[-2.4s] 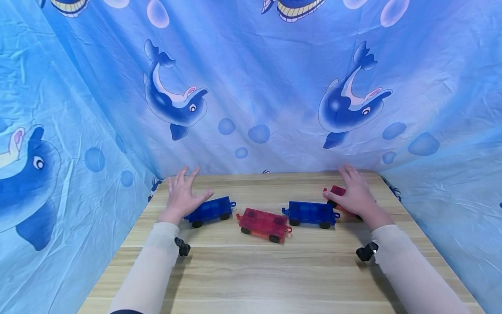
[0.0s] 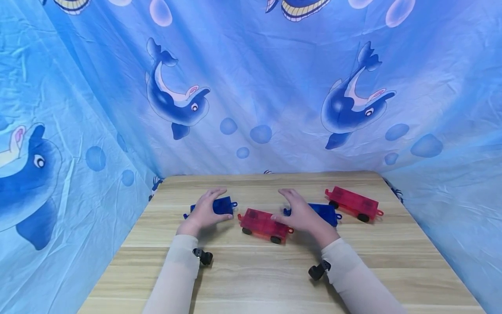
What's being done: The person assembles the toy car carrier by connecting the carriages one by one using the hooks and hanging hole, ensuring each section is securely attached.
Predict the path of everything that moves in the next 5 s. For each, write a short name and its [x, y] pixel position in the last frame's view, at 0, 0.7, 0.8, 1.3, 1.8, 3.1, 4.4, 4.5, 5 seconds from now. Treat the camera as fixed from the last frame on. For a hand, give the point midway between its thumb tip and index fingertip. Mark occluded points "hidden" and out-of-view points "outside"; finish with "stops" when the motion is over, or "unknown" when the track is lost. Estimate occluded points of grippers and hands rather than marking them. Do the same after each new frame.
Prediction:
red toy carriage: [265, 224] [265, 224] [265, 224] [265, 224] [265, 224] [259, 216] stops
left hand: [224, 204] [223, 208] [223, 208] [221, 208] [219, 208] [215, 209] stops
right hand: [271, 204] [262, 218] [262, 219] [260, 224] [260, 227] [255, 219] stops

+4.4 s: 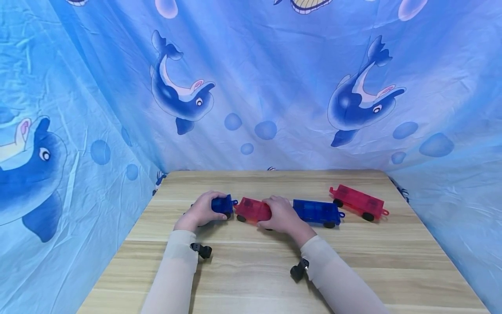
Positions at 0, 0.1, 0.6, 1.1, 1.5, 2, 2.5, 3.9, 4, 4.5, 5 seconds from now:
blue toy carriage: [213, 207] [213, 207] [210, 206] [211, 207] [209, 208] [206, 209] [200, 209] [196, 210] stops
red toy carriage: [259, 212] [259, 212] [259, 211] [258, 212] [258, 212] [255, 211] [248, 210] stops
left hand: [222, 208] [221, 208] [220, 207] [220, 209] [217, 210] [214, 210] [207, 210] [203, 198] [203, 194] [210, 188] [226, 187]
right hand: [255, 215] [255, 215] [254, 215] [254, 215] [255, 215] [257, 212] [258, 212] [286, 200] [287, 200] [293, 198] unknown

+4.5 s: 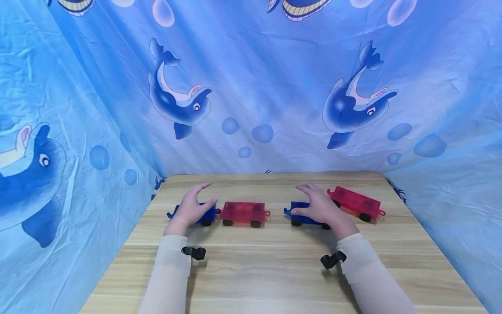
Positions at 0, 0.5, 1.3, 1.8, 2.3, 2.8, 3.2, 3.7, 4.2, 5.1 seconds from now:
blue toy carriage: [195, 214] [195, 214] [195, 214] [195, 214] [195, 214] [195, 214] [194, 213] [191, 214] [188, 213] [182, 214]
red toy carriage: [243, 213] [243, 213] [243, 213] [243, 213] [243, 213] [244, 213] [243, 213] [240, 212] [237, 211] [232, 210]
blue toy carriage: [312, 215] [312, 215] [312, 215] [312, 215] [312, 214] [312, 214] [311, 213] [305, 213] [297, 213] [283, 212]
left hand: [208, 192] [224, 190] [243, 199] [249, 205] [254, 208] [255, 215] [254, 215] [250, 214] [247, 213] [242, 210]

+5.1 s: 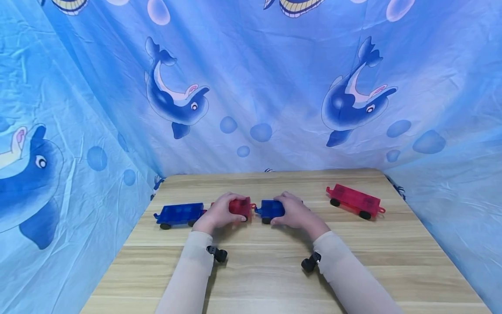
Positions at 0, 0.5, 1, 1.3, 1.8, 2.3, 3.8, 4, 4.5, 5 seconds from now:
blue toy carriage: [181, 214] [182, 214] [182, 214] [182, 214] [181, 214] [180, 215] [170, 214] stops
red toy carriage: [231, 209] [232, 209] [232, 209] [232, 210] [231, 210] [230, 210] [220, 211] stops
blue toy carriage: [282, 211] [279, 211] [280, 211] [279, 211] [279, 211] [279, 211] [268, 211] stops
left hand: [241, 209] [241, 209] [241, 210] [241, 211] [241, 211] [240, 211] [227, 212] [226, 212] [228, 207] [227, 195]
right hand: [268, 210] [264, 211] [264, 211] [264, 211] [264, 212] [265, 212] [270, 212] [271, 210] [277, 203] [292, 195]

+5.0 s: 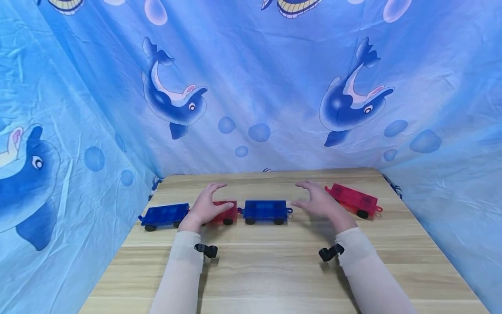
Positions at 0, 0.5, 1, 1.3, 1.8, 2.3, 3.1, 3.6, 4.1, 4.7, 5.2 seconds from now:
red toy carriage: [354, 200] [354, 200] [354, 200] [354, 200] [354, 200] [353, 202] [351, 199] [348, 199] [343, 199] [335, 201] [329, 202]
left hand: [225, 195] [236, 190] [257, 193] [262, 198] [268, 207] [271, 212] [270, 212] [268, 212] stops
right hand: [290, 194] [300, 188] [306, 186] [310, 185] [322, 188] [333, 192] [339, 193] [336, 193] [329, 195] [321, 198] [314, 200]

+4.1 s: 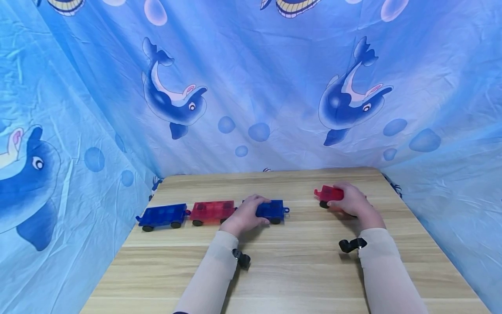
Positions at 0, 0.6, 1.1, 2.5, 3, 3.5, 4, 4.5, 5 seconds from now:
red toy carriage: [343, 199] [335, 201] [329, 202] [319, 205] [315, 206] stops
right hand: [329, 195] [321, 198] [314, 200] [304, 205] [301, 206] [298, 207] stops

